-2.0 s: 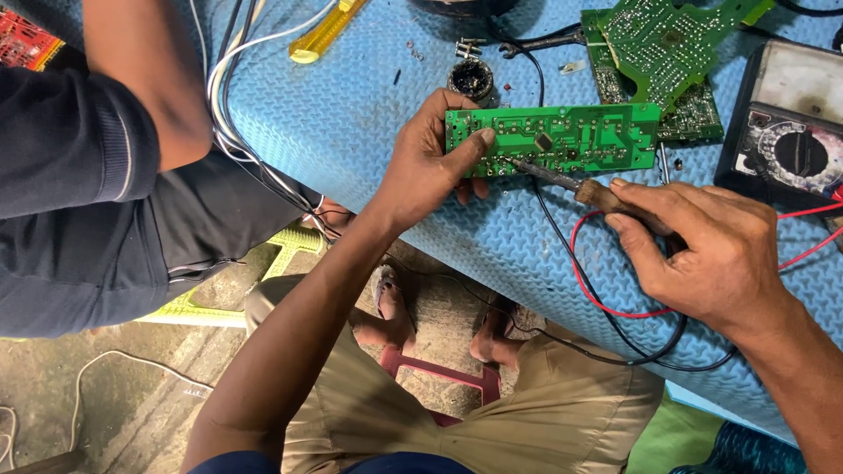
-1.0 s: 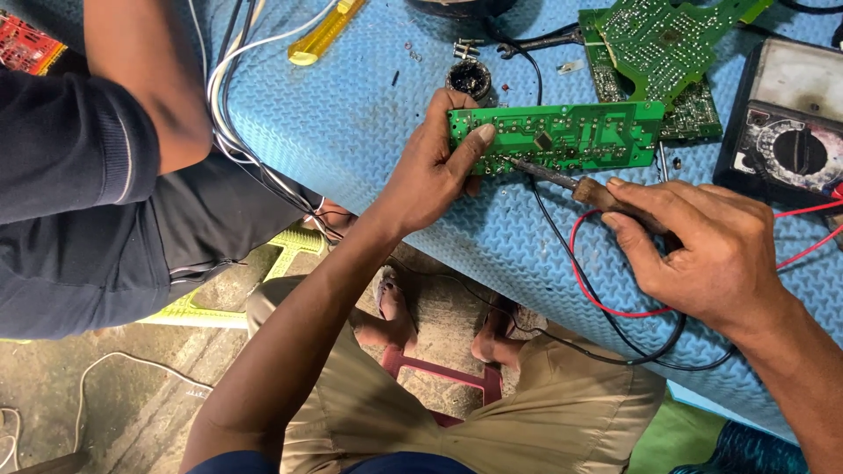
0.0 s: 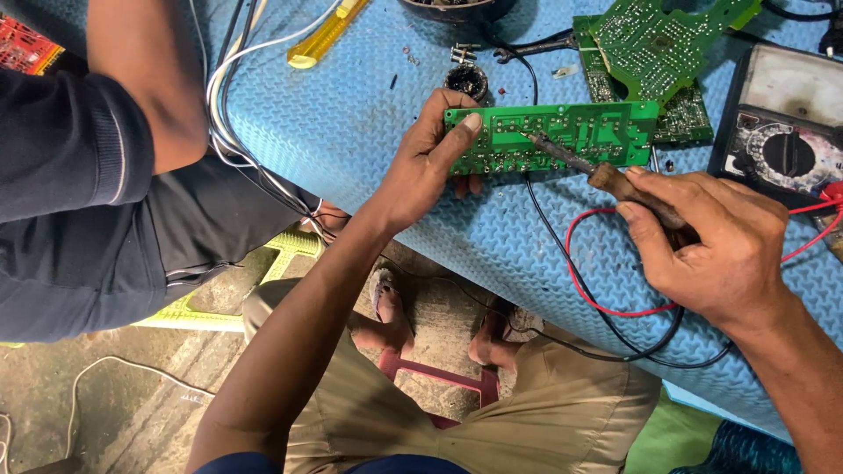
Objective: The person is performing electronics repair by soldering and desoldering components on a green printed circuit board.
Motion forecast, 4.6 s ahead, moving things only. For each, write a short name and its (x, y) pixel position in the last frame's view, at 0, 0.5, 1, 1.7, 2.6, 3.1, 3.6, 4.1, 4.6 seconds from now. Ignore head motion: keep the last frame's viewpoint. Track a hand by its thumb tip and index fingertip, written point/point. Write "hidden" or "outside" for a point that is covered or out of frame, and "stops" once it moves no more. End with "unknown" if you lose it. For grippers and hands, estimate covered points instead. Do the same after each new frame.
long green circuit board: (551, 137) (550, 139) (545, 130) (526, 134) (357, 287) (481, 276) (577, 272) (668, 189) (648, 199)
wooden-handled soldering iron: (614, 182) (630, 166) (668, 147) (773, 83) outside (793, 224) (813, 258) outside outside
left hand: (475, 120)/(476, 120) (472, 116)/(476, 119) (455, 103)/(468, 113) (424, 108)/(445, 120) (262, 278)/(294, 281) (373, 252)/(404, 251) (442, 224)/(491, 192) (480, 178)/(481, 151) (496, 133)/(500, 128)
right hand: (629, 196)/(636, 176) (647, 187)/(656, 161) (683, 180)/(703, 143) (729, 131)/(760, 117) (805, 83)/outside (714, 281)/(723, 264) (718, 308)/(762, 293) (788, 258)/(837, 260) (779, 264)/(828, 262)

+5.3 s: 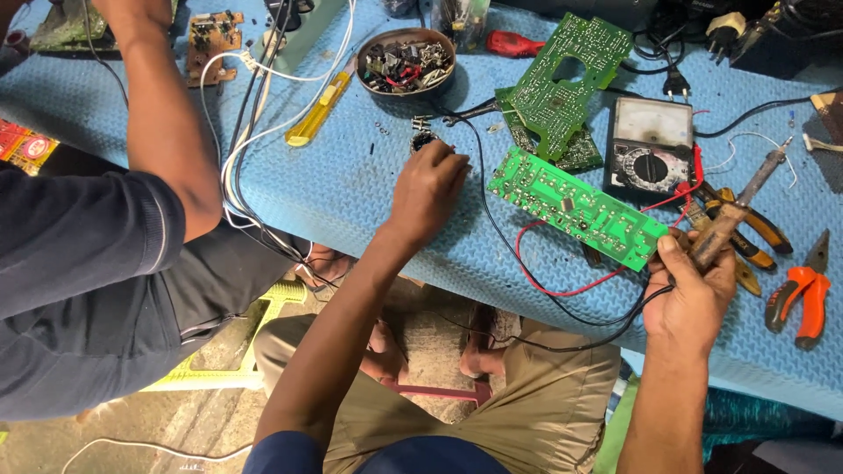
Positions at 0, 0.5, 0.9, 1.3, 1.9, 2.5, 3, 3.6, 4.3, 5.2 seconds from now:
long green circuit board: (578, 209) (579, 207) (580, 207) (581, 208) (583, 206) (581, 206) (570, 209) (498, 219) stops
wooden-handled soldering iron: (730, 217) (733, 215) (733, 216) (733, 215) (730, 212) (731, 216) (716, 202) (608, 186) (648, 93) (482, 129)
thin metal pin: hidden hidden hidden hidden hidden hidden hidden (352, 177) (316, 293) (336, 314)
left hand: (467, 162)/(459, 162) (441, 184)/(429, 171) (457, 176)/(457, 172) (462, 173)/(459, 169) (380, 154)/(382, 136) (361, 121)/(365, 114) (361, 126)/(368, 108) (343, 187)/(351, 184) (317, 307)/(316, 295) (327, 329)/(330, 314)
right hand: (667, 243)/(695, 238) (668, 242)/(696, 239) (668, 242)/(698, 238) (667, 243)/(699, 235) (668, 241)/(698, 238) (667, 243)/(696, 235) (657, 237)/(684, 229) (589, 223)/(608, 217) (665, 124)/(679, 76) (503, 129)/(491, 111)

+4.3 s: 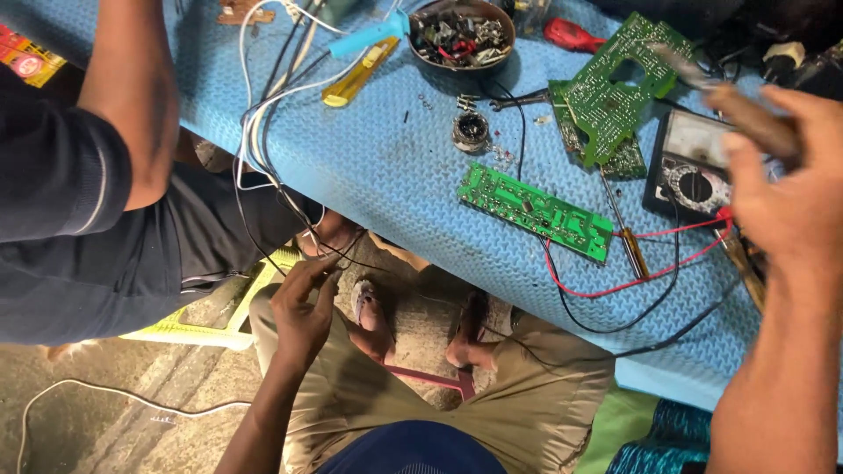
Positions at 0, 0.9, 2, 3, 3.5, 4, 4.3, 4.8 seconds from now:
wooden-handled soldering iron: (731, 103) (539, 114) (529, 38) (528, 69) stops
thin metal pin: (337, 258) (353, 283) (355, 297) (370, 304) (383, 298) (439, 342) (468, 367) (502, 371)
left hand: (336, 273)/(337, 260) (343, 297)/(348, 282) (345, 311)/(351, 299) (362, 319)/(366, 303) (370, 314)/(377, 299) (437, 348)/(431, 345) (469, 372)/(464, 366) (480, 379)/(484, 370)
right hand: (735, 139)/(765, 91) (559, 118)/(552, 97) (542, 68)/(550, 37) (558, 112)/(559, 76) (559, 124)/(576, 74) (445, 361)/(443, 334) (472, 376)/(470, 372) (526, 369)/(526, 367)

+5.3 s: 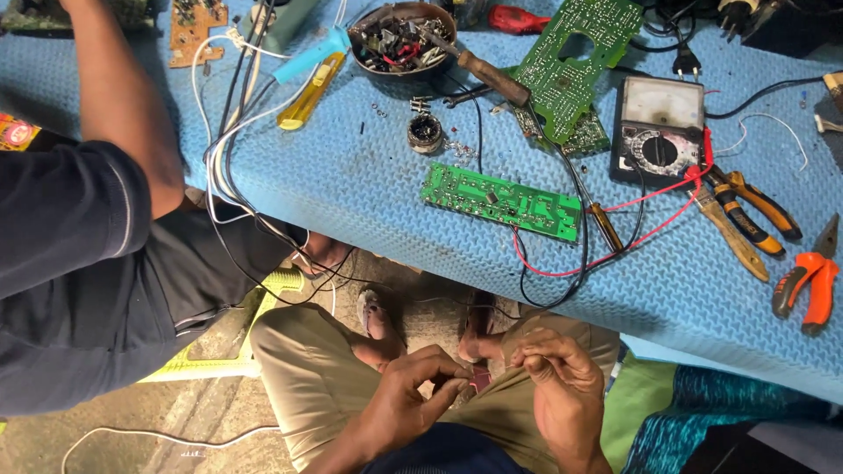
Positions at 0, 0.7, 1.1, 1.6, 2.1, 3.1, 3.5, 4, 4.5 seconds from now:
long green circuit board: (502, 203) (502, 203) (502, 203) (505, 203) (494, 194) (491, 283) (494, 289) (492, 292) (491, 298)
thin metal pin: (506, 367) hidden hidden hidden hidden (480, 322) (487, 312) (482, 310) (481, 313)
left hand: (467, 382)/(473, 374) (471, 394)/(478, 390) (428, 314)/(437, 298) (468, 222)/(488, 170) (462, 215)/(461, 161) (443, 320)/(424, 289) (443, 326)/(427, 303) (441, 330)/(426, 309) (437, 336)/(430, 314)
right hand: (529, 359)/(527, 354) (561, 370)/(547, 372) (611, 383)/(597, 375) (546, 390)/(543, 367) (544, 383)/(546, 375) (495, 326)/(505, 330) (496, 318)/(489, 317) stops

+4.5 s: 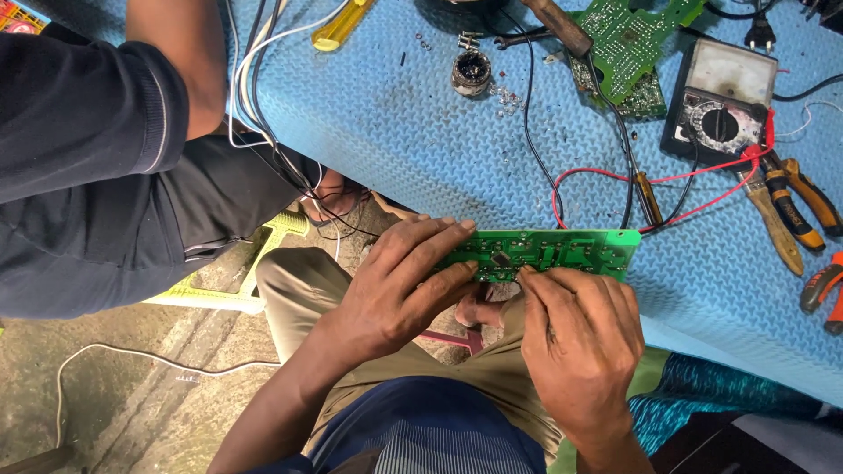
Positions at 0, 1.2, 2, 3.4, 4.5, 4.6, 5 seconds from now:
long green circuit board: (532, 255) (532, 268) (534, 246) (539, 198) (532, 195) (533, 194) (538, 199)
thin metal pin: (520, 270) (522, 280) (518, 256) (530, 211) (535, 216) (534, 222) (545, 219)
left hand: (470, 288)/(468, 263) (465, 302)/(476, 280) (489, 277)/(482, 247) (500, 220)/(502, 195) (500, 215)/(499, 182) (498, 216)/(497, 182) (500, 223)/(502, 189)
right hand: (533, 271)/(526, 274) (536, 279)/(528, 282) (537, 253)/(525, 261) (537, 214)/(537, 212) (531, 216)/(542, 213) (531, 226)/(545, 221) (556, 237)/(549, 219)

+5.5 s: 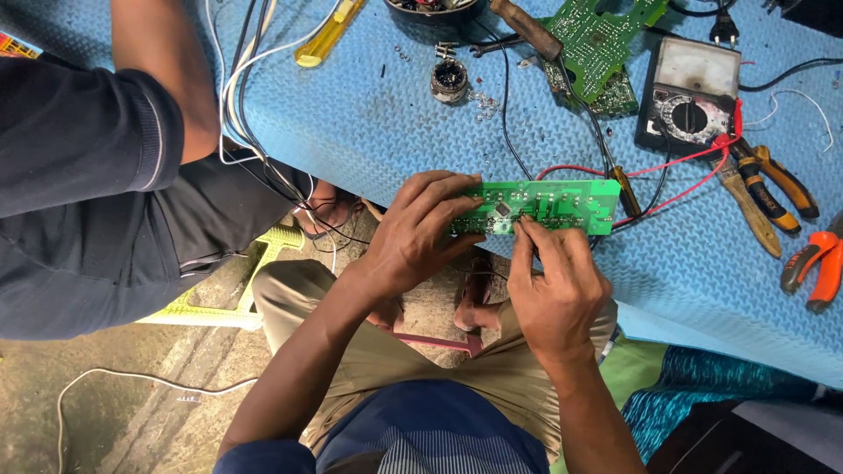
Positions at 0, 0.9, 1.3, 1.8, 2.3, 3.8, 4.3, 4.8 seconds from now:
long green circuit board: (524, 208) (523, 216) (524, 218) (531, 220) (530, 222) (526, 220) (528, 221) (534, 230)
thin metal pin: (518, 220) (514, 225) (510, 225) (518, 232) (516, 231) (528, 249) (527, 244) (518, 243)
left hand: (488, 231)/(486, 197) (491, 237)/(489, 212) (493, 239)/(489, 213) (495, 239)/(491, 213) (496, 243)/(492, 217) (490, 242)/(484, 205) (488, 243)/(488, 209) (492, 248)/(495, 217)
right hand: (522, 225)/(526, 219) (520, 227)/(521, 230) (517, 224)/(518, 225) (525, 235)/(528, 233) (521, 233)/(525, 234) (527, 252)/(533, 252) (527, 246)/(533, 244) (520, 247)/(524, 249)

